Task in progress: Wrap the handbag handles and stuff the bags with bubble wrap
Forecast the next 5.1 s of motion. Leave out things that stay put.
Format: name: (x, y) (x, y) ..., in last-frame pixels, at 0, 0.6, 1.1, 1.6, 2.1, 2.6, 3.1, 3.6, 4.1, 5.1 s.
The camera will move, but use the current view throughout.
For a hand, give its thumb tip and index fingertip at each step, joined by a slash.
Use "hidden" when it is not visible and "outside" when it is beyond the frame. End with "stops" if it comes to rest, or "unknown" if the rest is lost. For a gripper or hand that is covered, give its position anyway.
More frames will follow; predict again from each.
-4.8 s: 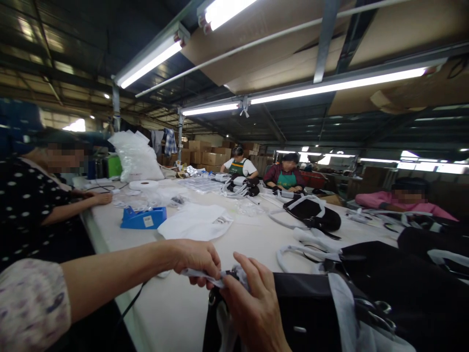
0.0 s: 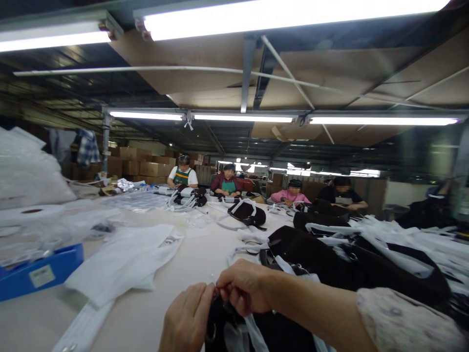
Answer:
black handbag: (267, 323) (263, 333) outside (263, 343) (261, 346) (262, 342) (265, 337) (265, 335) (270, 323) (287, 328)
white handle wrapping strip: (224, 291) (221, 295) (216, 300) (226, 295) (214, 291) (206, 299) (208, 300) (231, 294) (229, 299) (219, 302)
left hand: (206, 303)/(215, 288) (206, 290)/(216, 286) (203, 285)/(203, 294) (210, 288)/(206, 297) (207, 294)/(206, 302) (206, 307)/(203, 307) (203, 313)/(201, 306) (212, 304)/(213, 312) (213, 324)/(219, 312) (214, 306)/(223, 297)

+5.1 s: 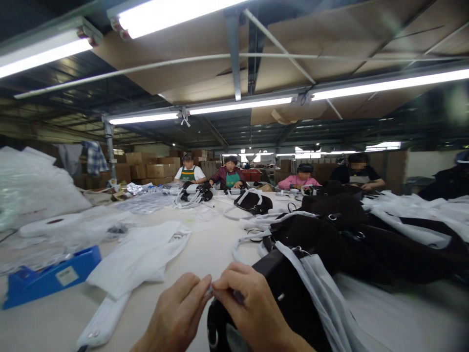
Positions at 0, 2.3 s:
black handbag: (278, 308) (194, 199)
white handle wrapping strip: (213, 288) (192, 187)
black handbag with tan lining: (308, 238) (302, 249)
right hand: (216, 286)/(214, 298) (288, 234)/(275, 220)

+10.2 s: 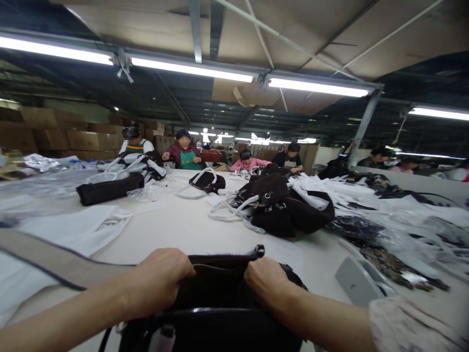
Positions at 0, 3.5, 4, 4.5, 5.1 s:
black handbag with tan lining: (213, 308) hidden outside stops

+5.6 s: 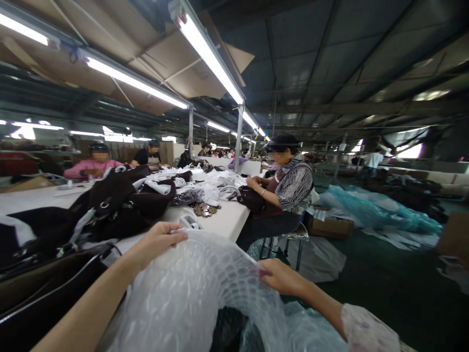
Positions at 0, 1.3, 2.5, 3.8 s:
bubble wrap sheet: (198, 284) (165, 286) outside (148, 276)
left hand: (193, 234)/(181, 243) (207, 237)/(214, 239) (74, 337)/outside (95, 218)/(115, 216)

